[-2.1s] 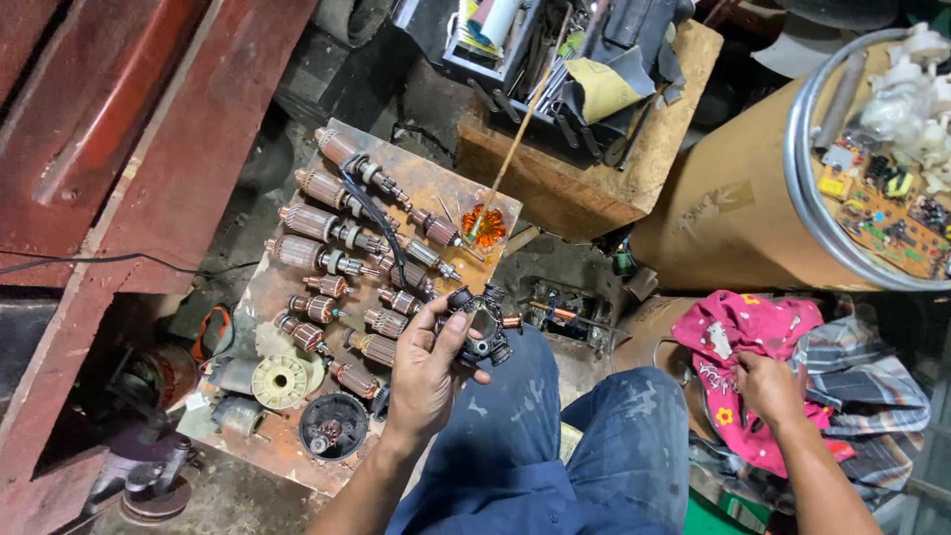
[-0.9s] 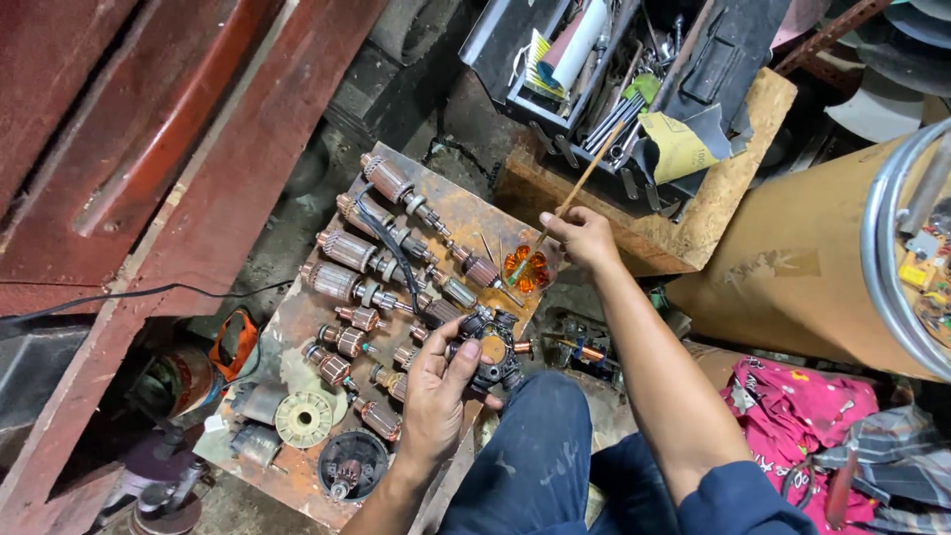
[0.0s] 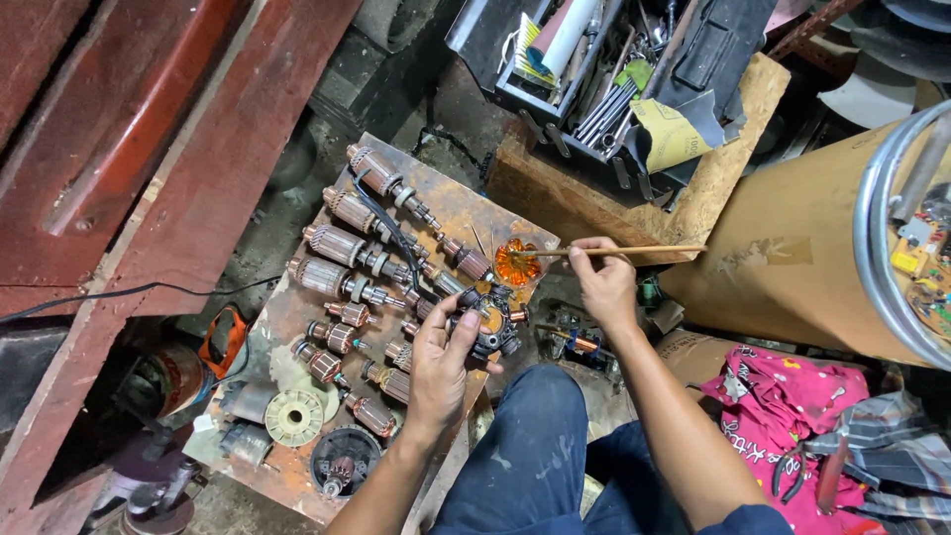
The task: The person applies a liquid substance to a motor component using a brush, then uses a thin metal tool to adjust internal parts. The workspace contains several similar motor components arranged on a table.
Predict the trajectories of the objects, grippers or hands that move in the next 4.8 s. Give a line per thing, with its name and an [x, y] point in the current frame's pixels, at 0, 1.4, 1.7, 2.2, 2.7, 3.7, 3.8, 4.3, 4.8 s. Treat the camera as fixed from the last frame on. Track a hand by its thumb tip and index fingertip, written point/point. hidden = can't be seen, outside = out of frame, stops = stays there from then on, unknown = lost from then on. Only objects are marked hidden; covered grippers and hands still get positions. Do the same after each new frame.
black motor stator with copper coil and cable: [490, 321] [503, 285] [504, 284] [500, 285] [497, 288] [499, 279] stops
long wooden paintbrush with green tip: [606, 251] [711, 310] [717, 310] [732, 314] [570, 270] [710, 298] [703, 303] [702, 322] [639, 270]
left hand: [472, 314]/[474, 294] [489, 277]/[485, 264] [489, 277]/[485, 265] [486, 278]/[482, 266] [483, 279]/[480, 267] [486, 269]/[481, 258] [487, 269]/[482, 259] [486, 272]/[479, 259] [493, 274]/[485, 260]
right hand: [577, 254]/[575, 249] [636, 293]/[638, 291] [639, 289]/[641, 287] [642, 284]/[643, 279] [544, 261]/[534, 251] [636, 281]/[635, 274] [626, 288]/[627, 281] [618, 295]/[616, 287] [585, 260]/[582, 252]

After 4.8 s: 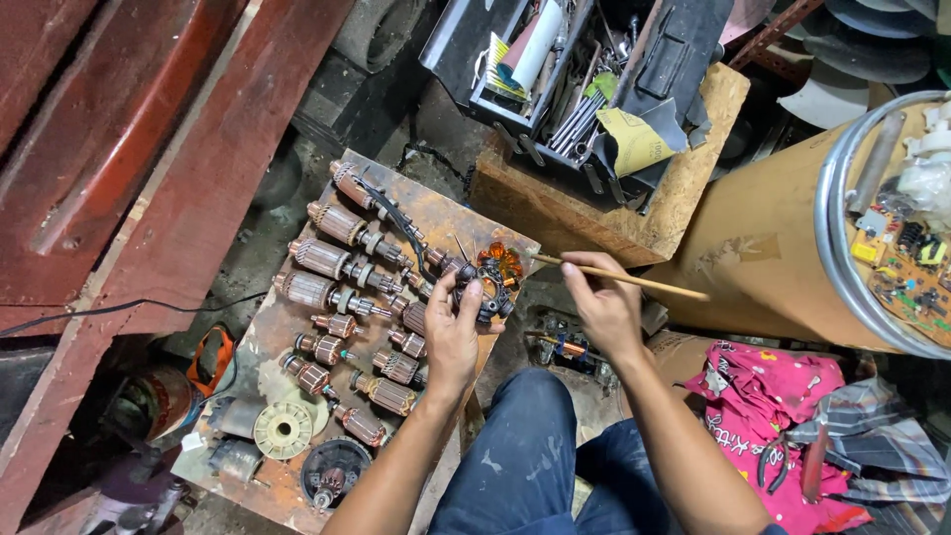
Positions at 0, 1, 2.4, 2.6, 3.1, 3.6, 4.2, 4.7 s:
long wooden paintbrush with green tip: [612, 275] [649, 273] [664, 319] [673, 312] [553, 286] [619, 270] [673, 304] [672, 308]
right hand: [563, 268]/[560, 260] [601, 264]/[599, 257] [588, 303]/[585, 297] [603, 291]/[599, 286] [525, 275]/[517, 266] [575, 266]/[571, 258] [603, 288]/[604, 283] [602, 289]/[600, 285]

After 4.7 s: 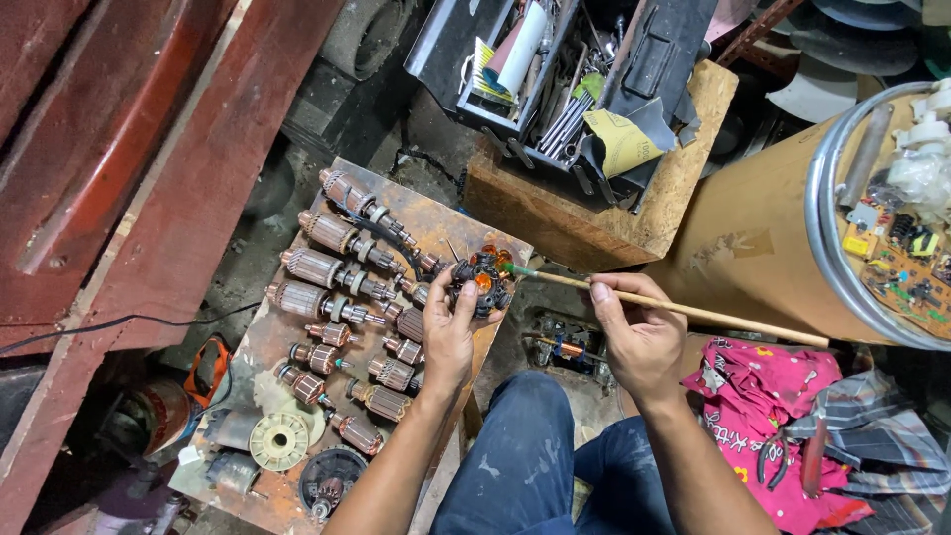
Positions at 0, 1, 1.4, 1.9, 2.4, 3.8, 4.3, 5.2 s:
long wooden paintbrush with green tip: [667, 305] [549, 285] [600, 273] [667, 300] [650, 347] [636, 359] [633, 362] [553, 205]
left hand: [468, 286]/[460, 268] [460, 281]/[455, 268] [458, 279]/[454, 266] [459, 277]/[456, 267] [462, 275]/[458, 264] [461, 281]/[463, 268] [459, 275]/[454, 265] [455, 272]/[449, 263]
right hand: [596, 287]/[595, 283] [522, 273]/[513, 265] [561, 270]/[559, 260] [619, 284]/[616, 279] [580, 321]/[580, 313] [592, 337]/[594, 319] [577, 334]/[580, 325] [524, 227]/[528, 225]

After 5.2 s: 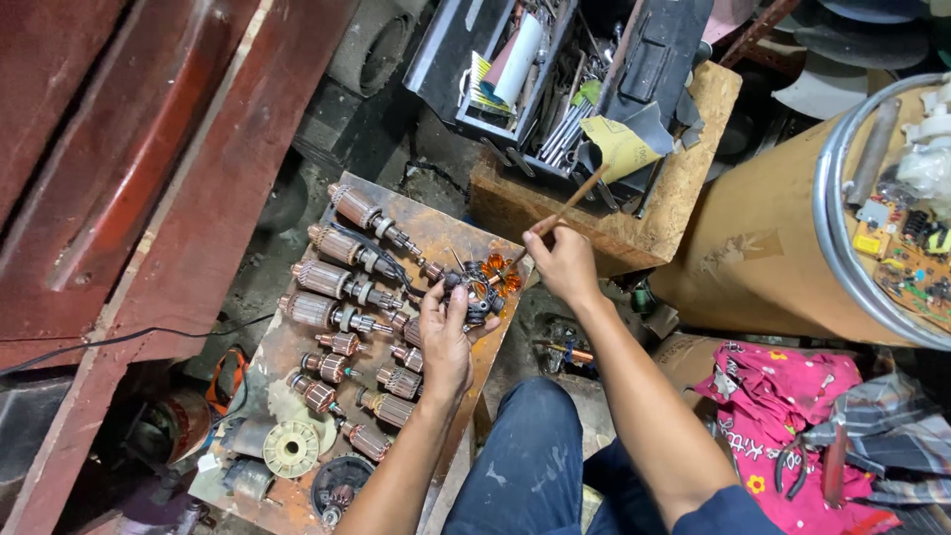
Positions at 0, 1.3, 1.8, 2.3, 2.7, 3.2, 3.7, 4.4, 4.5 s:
black motor stator with copper coil and cable: [477, 293] [477, 285] [476, 285] [485, 291] [486, 291] [488, 288] [491, 288] [483, 271] [488, 273]
long wooden paintbrush with green tip: [554, 218] [538, 196] stops
thin metal pick tool: hidden hidden [523, 298] [529, 306] [535, 303] [537, 299] [534, 267] [535, 273] [538, 265]
left hand: [458, 288]/[453, 279] [460, 281]/[456, 271] [456, 282]/[454, 270] [467, 284]/[462, 272] [469, 285]/[462, 272] [470, 284]/[464, 272] [473, 275]/[476, 266] [467, 255]/[469, 247] [475, 258]/[476, 249]
right hand: [526, 241]/[530, 239] [512, 295]/[510, 289] [531, 318]/[531, 305] [545, 324]/[540, 316] [552, 322]/[544, 317] [558, 305]/[553, 302] [557, 265]/[547, 264] [559, 275]/[551, 280] [561, 266]/[552, 274]

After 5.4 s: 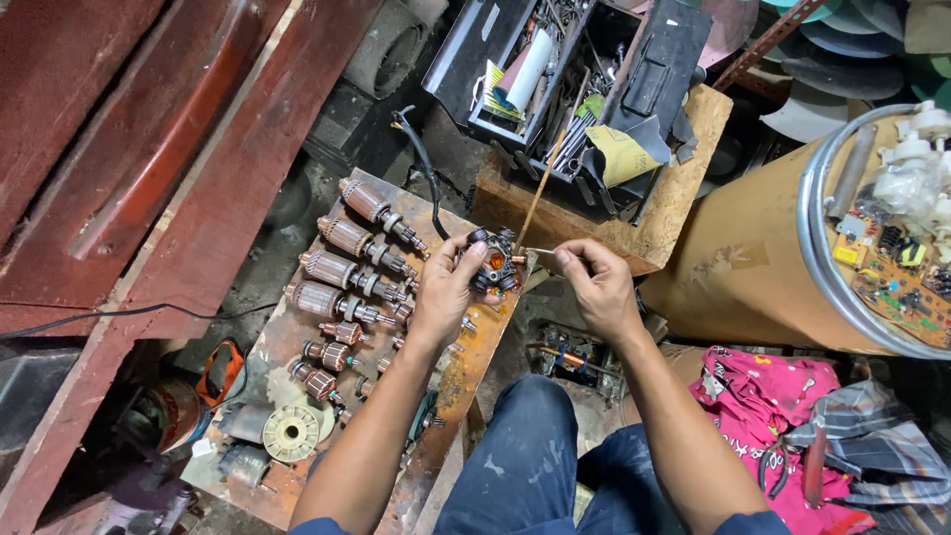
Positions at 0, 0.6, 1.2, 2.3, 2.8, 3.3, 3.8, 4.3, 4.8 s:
black motor stator with copper coil and cable: [495, 262] [492, 262] [491, 260] [496, 264] [552, 315] [631, 409] [673, 485] [664, 490] [657, 485]
thin metal pick tool: [541, 251] [539, 265] [537, 269] [540, 279] [602, 313] [674, 451] [712, 492] [721, 508] [705, 525]
left hand: [482, 245]/[483, 236] [480, 245]/[481, 236] [478, 243]/[479, 235] [482, 248]/[485, 239] [544, 299]/[543, 284] [633, 392]/[628, 372] [676, 470]/[670, 441] [668, 477]/[662, 447] [655, 470]/[648, 438]
right hand: [563, 256]/[552, 259] [560, 269]/[550, 273] [557, 273]/[548, 277] [558, 284]/[551, 290] [624, 319]/[616, 323] [695, 472]/[682, 465] [732, 512]/[719, 507] [746, 526]/[733, 523] outside

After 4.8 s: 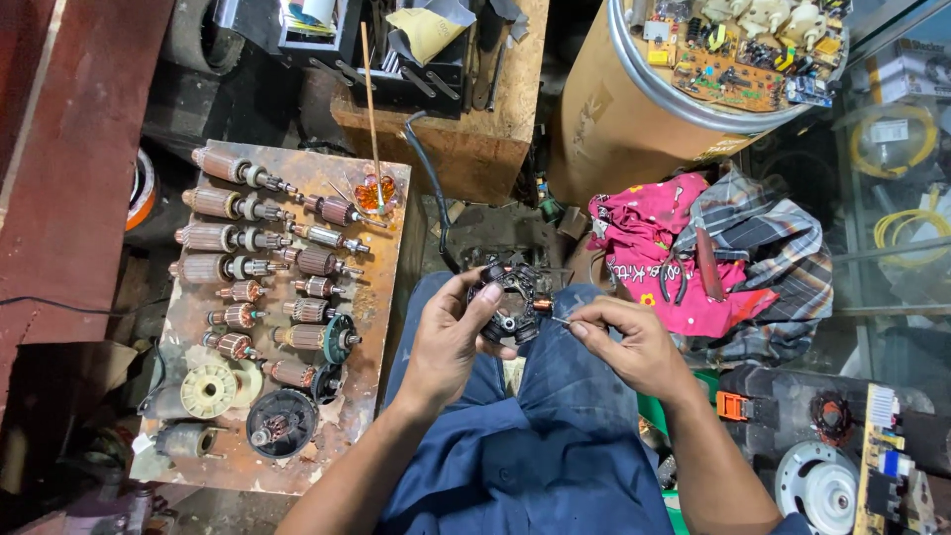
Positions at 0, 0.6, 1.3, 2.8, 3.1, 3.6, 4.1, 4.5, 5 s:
black motor stator with copper coil and cable: [511, 303] [509, 310] [506, 311] [512, 321] [512, 319] [512, 317] [513, 323] [507, 311] [515, 327]
left hand: [497, 286]/[500, 270] [497, 294]/[500, 274] [492, 301]/[492, 277] [501, 309]/[500, 286] [496, 306]/[500, 285] [501, 313]/[495, 284] [497, 310]/[504, 288] [491, 311]/[487, 279] [508, 323]/[504, 292]

